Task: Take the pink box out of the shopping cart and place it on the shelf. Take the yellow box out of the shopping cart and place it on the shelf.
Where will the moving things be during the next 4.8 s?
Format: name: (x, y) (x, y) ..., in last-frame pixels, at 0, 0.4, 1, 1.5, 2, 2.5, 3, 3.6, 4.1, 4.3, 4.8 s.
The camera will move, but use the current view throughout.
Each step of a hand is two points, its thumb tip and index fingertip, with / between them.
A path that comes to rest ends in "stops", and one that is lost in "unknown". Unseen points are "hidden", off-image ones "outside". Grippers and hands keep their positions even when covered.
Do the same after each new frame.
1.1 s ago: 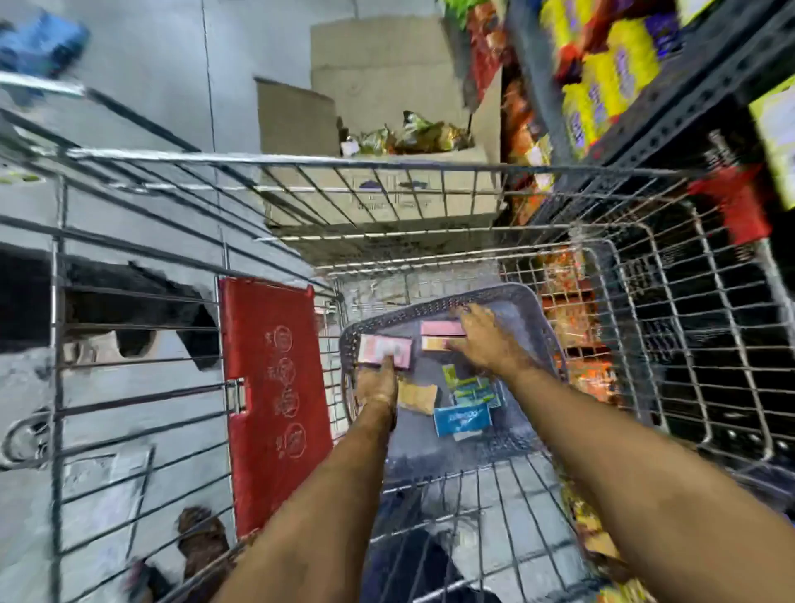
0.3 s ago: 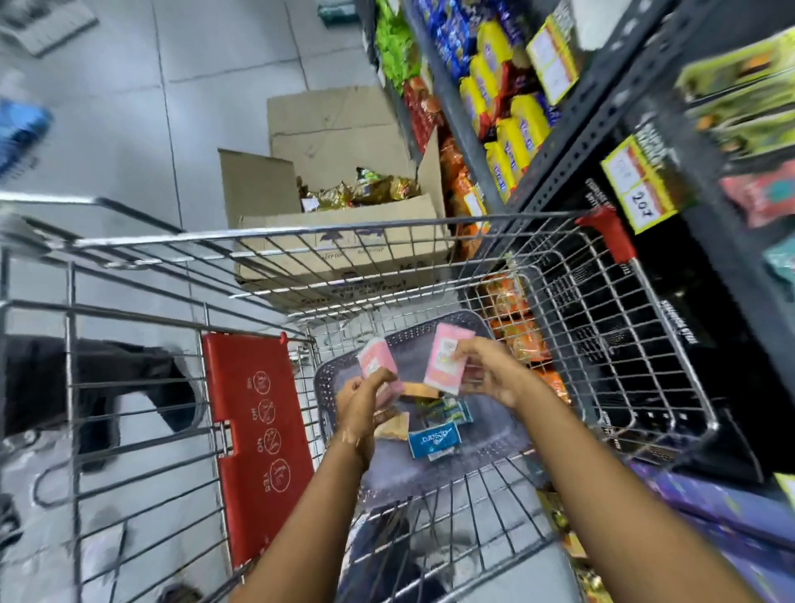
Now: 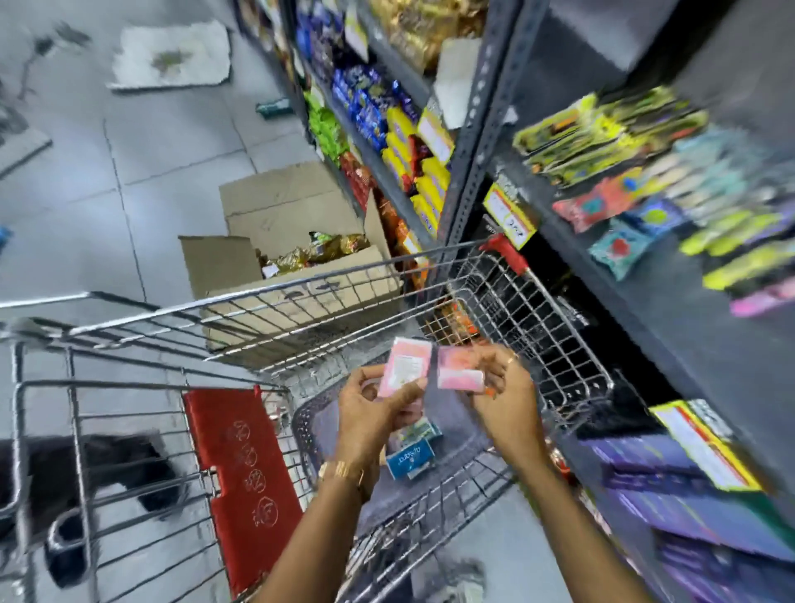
small pink box: (405, 368) (738, 439) outside outside outside outside outside outside outside hidden hidden
small pink box: (461, 369) outside outside outside outside outside outside outside outside hidden hidden
small yellow box: (367, 452) (367, 452) (367, 452) (367, 452) (367, 452) (367, 452) (356, 449) (427, 367) outside outside outside
small yellow box: (382, 411) (382, 411) (382, 411) (382, 411) (382, 411) (382, 411) (383, 411) (474, 379) outside outside outside
left hand: (423, 388)/(402, 372) (740, 487)/(734, 413) outside outside (511, 422)/(505, 392) (357, 470)/(330, 441) (371, 427)/(348, 474) (445, 383)/(424, 369) outside outside outside
right hand: (470, 394)/(467, 365) outside outside outside (563, 459)/(547, 420) (414, 422)/(409, 399) (398, 412)/(398, 402) (496, 408)/(489, 383) outside outside outside

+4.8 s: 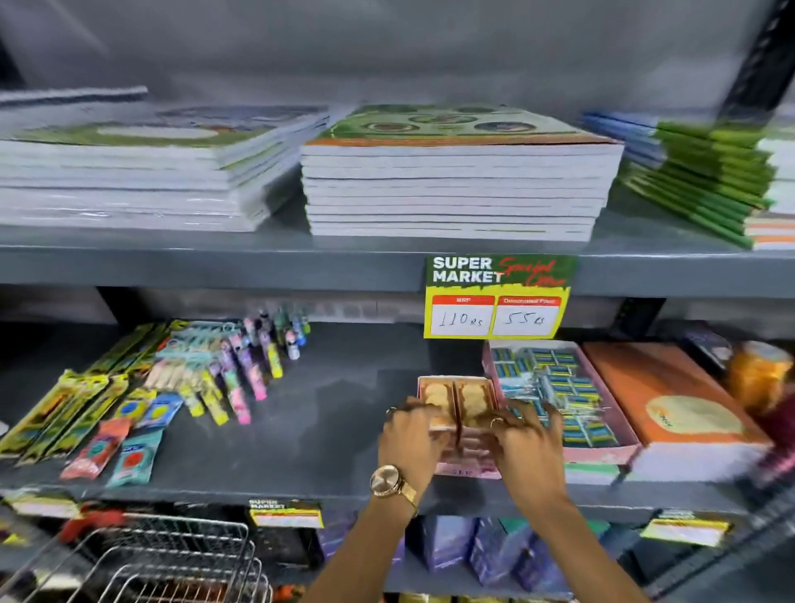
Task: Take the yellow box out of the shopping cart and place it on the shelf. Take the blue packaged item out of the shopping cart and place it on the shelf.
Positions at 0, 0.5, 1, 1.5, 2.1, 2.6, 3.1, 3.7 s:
blue eraser pack: outside outside outside outside outside (157, 581) (493, 439) (535, 407)
blue eraser pack: outside outside outside outside outside (264, 514) (564, 445) (571, 422)
left hand: (443, 432)/(443, 411) (394, 463)/(369, 410) outside outside outside outside/(146, 600) (481, 467)/(487, 456) (540, 428)/(541, 408)
right hand: (502, 467)/(487, 442) (430, 463)/(429, 434) outside outside outside (245, 532)/(246, 509) (579, 459)/(584, 431) (619, 435)/(607, 430)

